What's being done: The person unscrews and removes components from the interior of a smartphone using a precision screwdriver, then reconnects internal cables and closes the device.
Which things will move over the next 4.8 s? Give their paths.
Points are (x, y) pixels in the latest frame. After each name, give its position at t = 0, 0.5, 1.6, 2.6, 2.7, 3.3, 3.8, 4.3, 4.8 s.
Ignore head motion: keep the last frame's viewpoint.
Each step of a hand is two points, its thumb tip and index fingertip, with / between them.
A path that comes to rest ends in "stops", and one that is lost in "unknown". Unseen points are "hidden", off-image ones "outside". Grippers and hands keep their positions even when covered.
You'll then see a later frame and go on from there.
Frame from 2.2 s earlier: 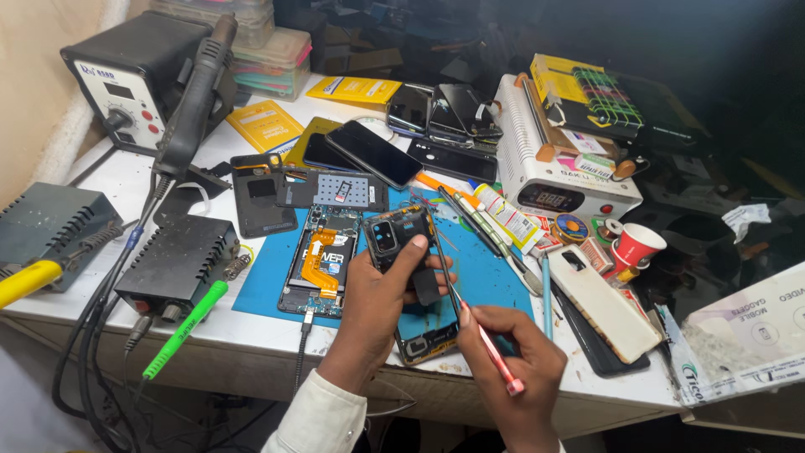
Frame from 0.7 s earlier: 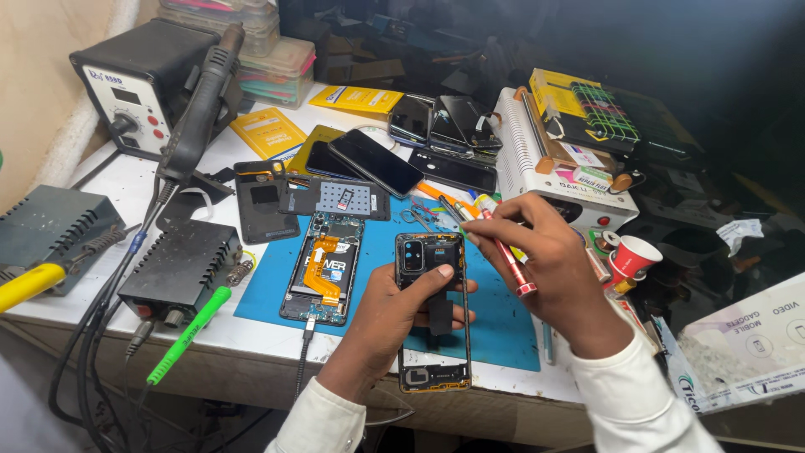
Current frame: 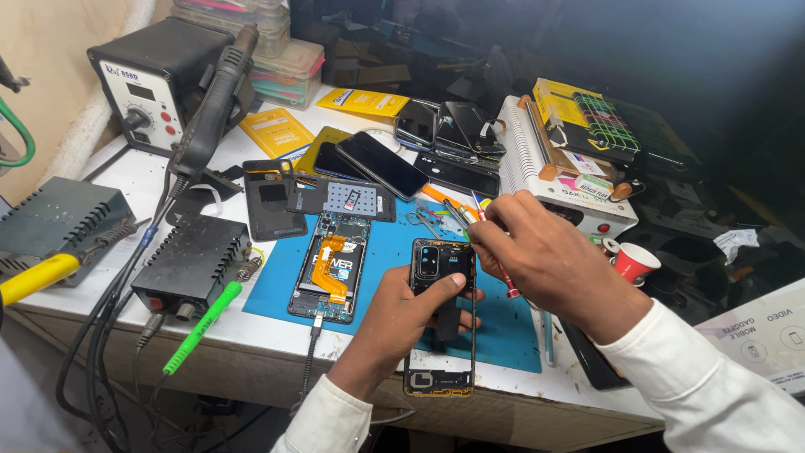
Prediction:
red precision screwdriver: (498, 260) (522, 255) (516, 286) (483, 306) (479, 302) (484, 300) (482, 300) (485, 296) (521, 281)
left hand: (459, 279)/(469, 278) (455, 275)/(463, 273) (443, 263)/(452, 261) (447, 271)/(455, 269) (450, 273)/(456, 270) (447, 267)/(454, 267) (444, 267)/(451, 266) (443, 268)/(452, 265) (451, 270)/(458, 269)
right hand: (484, 255)/(478, 227) (502, 240)/(499, 230) (491, 265)/(500, 253) (465, 288)/(475, 287) (464, 289)/(474, 286) (465, 284)/(472, 285) (464, 286)/(470, 285) (468, 283)/(472, 284) (493, 255)/(487, 246)

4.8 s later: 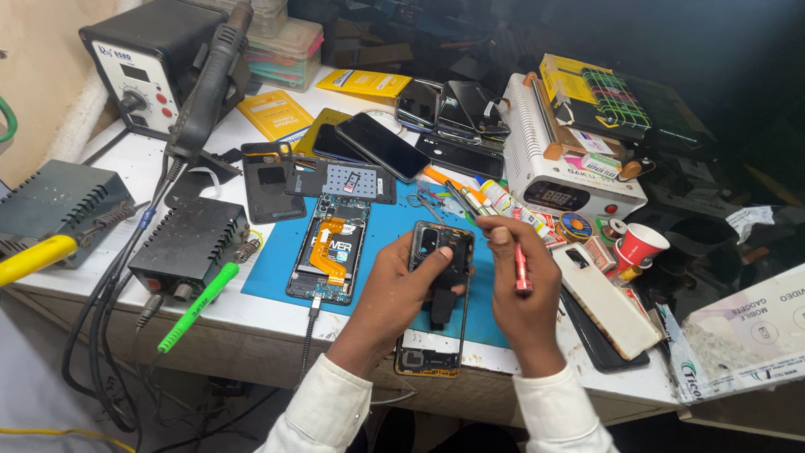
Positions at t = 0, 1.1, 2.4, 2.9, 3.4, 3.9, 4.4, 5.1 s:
black smartphone mid-frame with camera cover: (435, 298) (442, 267) (451, 268) (450, 256) (426, 250) (415, 245) (413, 244) (420, 249)
red precision screwdriver: (519, 260) (524, 333) (538, 300) (547, 277) (565, 314) (524, 349) (516, 345) (513, 342)
left hand: (448, 250)/(456, 249) (474, 297)/(440, 259) (480, 344)/(478, 289) (462, 260)/(461, 240) (454, 256)/(458, 240) (449, 250)/(452, 235) (444, 244)/(450, 233) (452, 253)/(456, 241)
right hand: (491, 234)/(486, 225) (481, 319)/(503, 327) (509, 285)/(507, 284) (497, 271)/(525, 262) (556, 284)/(526, 260) (501, 327)/(514, 324) (490, 313)/(498, 316) (489, 312)/(498, 312)

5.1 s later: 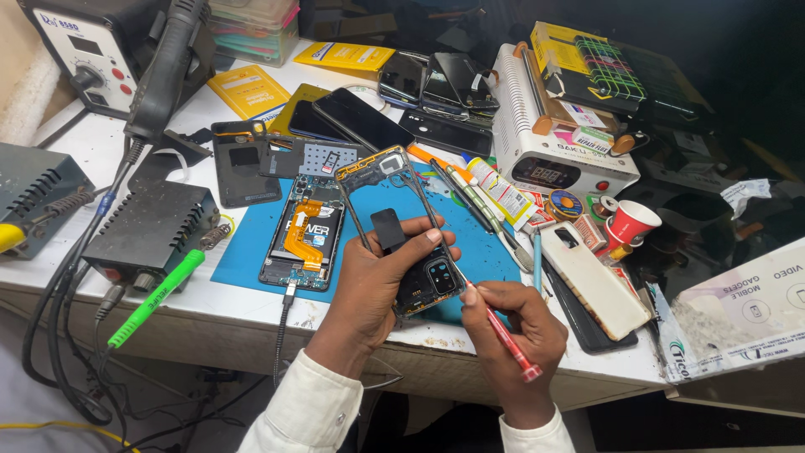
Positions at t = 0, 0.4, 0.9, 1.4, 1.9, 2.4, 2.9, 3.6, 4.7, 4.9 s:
black smartphone mid-frame with camera cover: (399, 232) (395, 231) (397, 232) (404, 233) (411, 241) (410, 238) (417, 240) stops
red precision screwdriver: (497, 327) (499, 335) (500, 334) (496, 328) (484, 288) (520, 280) (502, 272) (504, 274) (505, 284) (496, 285)
left hand: (432, 235)/(437, 223) (430, 235)/(435, 222) (432, 236)/(434, 221) (440, 241)/(444, 230) (445, 248)/(451, 243) (445, 251)/(446, 223) (452, 261)/(457, 237) (452, 261)/(456, 237) (449, 260)/(453, 239) (452, 261)/(459, 245)
right hand: (472, 297)/(481, 297) (473, 300)/(485, 307) (473, 299)/(484, 306) (468, 295)/(480, 295) (460, 261)/(472, 262) (487, 248)/(489, 238) (461, 256)/(451, 245) (464, 250)/(453, 246) (469, 251)/(469, 234) (461, 252)/(463, 231)

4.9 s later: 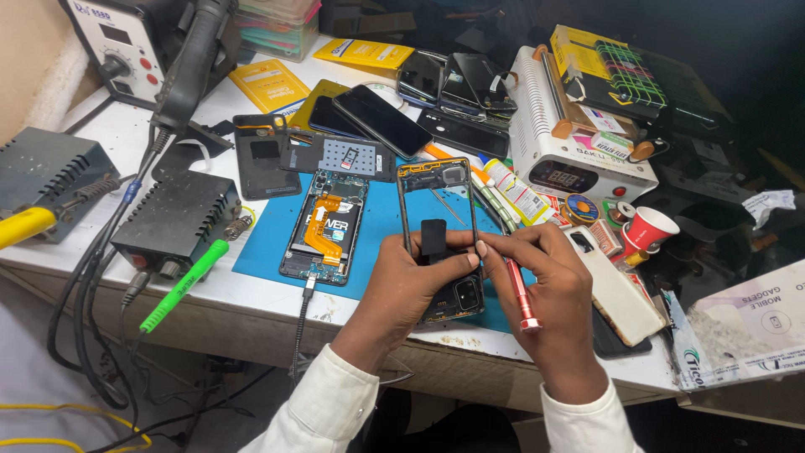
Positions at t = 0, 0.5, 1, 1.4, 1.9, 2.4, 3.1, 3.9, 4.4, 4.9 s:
red precision screwdriver: (518, 284) (515, 271) (521, 273) (517, 274) (519, 278) (516, 274) (517, 275) (500, 266) (525, 263) (661, 274)
left hand: (474, 259)/(480, 244) (471, 264)/(475, 248) (470, 263)/(476, 248) (470, 264)/(476, 249) (472, 265)/(476, 251) (471, 268)/(477, 253) (472, 264)/(477, 250) (469, 261)/(474, 245) (469, 257)/(474, 241) (465, 250)/(469, 232)
right hand: (484, 250)/(486, 229) (480, 251)/(483, 235) (480, 252)/(482, 239) (478, 254)/(480, 240) (480, 255)/(479, 241) (480, 256)/(480, 242) (482, 257)/(479, 243) (469, 261)/(482, 249) (493, 249)/(491, 254) (609, 218)/(588, 250)

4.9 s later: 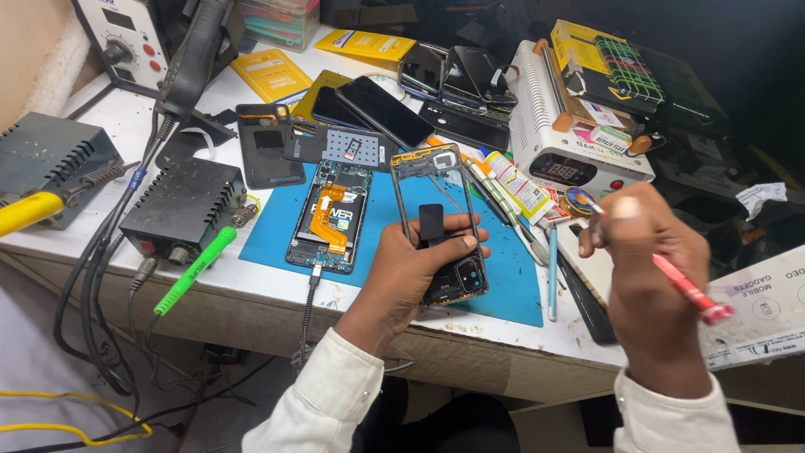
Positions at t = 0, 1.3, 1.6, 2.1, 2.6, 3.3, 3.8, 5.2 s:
red precision screwdriver: (662, 263) (515, 259) (538, 263) (497, 279) (497, 265) (539, 254) (631, 257) (506, 284)
left hand: (471, 240)/(474, 223) (466, 235)/(468, 219) (464, 233)/(468, 216) (460, 231)/(463, 218) (463, 235)/(465, 219) (478, 248)/(480, 237) (472, 244)/(471, 232) (474, 253)/(475, 240)
right hand: (613, 209)/(592, 240) (488, 247)/(491, 242) (505, 238)/(506, 249) (471, 251)/(476, 234) (471, 250)/(478, 233) (495, 235)/(481, 253) (583, 224)/(571, 241) (485, 258)/(491, 240)

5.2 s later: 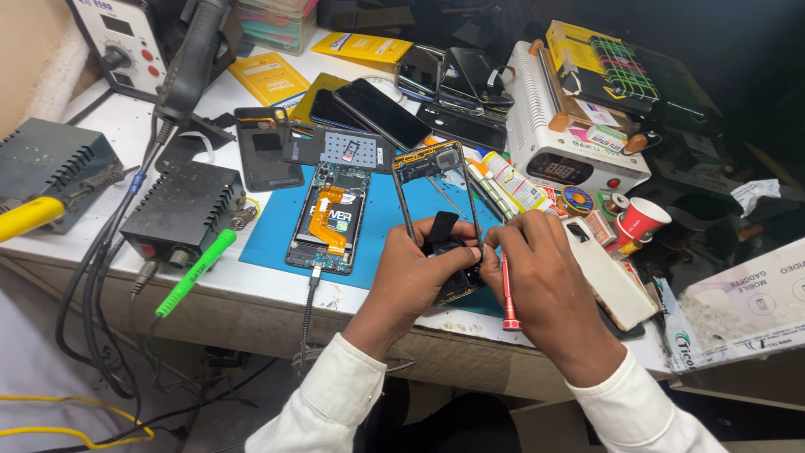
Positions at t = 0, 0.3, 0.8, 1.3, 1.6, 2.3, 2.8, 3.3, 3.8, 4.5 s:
black smartphone mid-frame with camera cover: (438, 221) (437, 219) (438, 219) (430, 216) (433, 217) (426, 212) (424, 213) (430, 213) (425, 213) (415, 206)
red precision screwdriver: (507, 283) (537, 268) (562, 267) (560, 296) (548, 299) (530, 301) (522, 294) (527, 285) (527, 279) (519, 270)
left hand: (475, 253)/(476, 240) (473, 247)/(473, 234) (465, 242)/(472, 231) (466, 235)/(465, 219) (467, 238)/(465, 215) (469, 241)/(463, 213) (469, 241)/(464, 214) (471, 247)/(470, 219) (471, 243)/(465, 216) (471, 239)/(463, 211)
right hand: (486, 257)/(492, 239) (508, 255)/(510, 251) (521, 253)/(520, 242) (524, 260)/(498, 252) (509, 263)/(489, 271) (501, 264)/(501, 251) (493, 257)/(495, 241) (491, 260)/(494, 244) (502, 261)/(506, 247) (486, 257)/(492, 221)

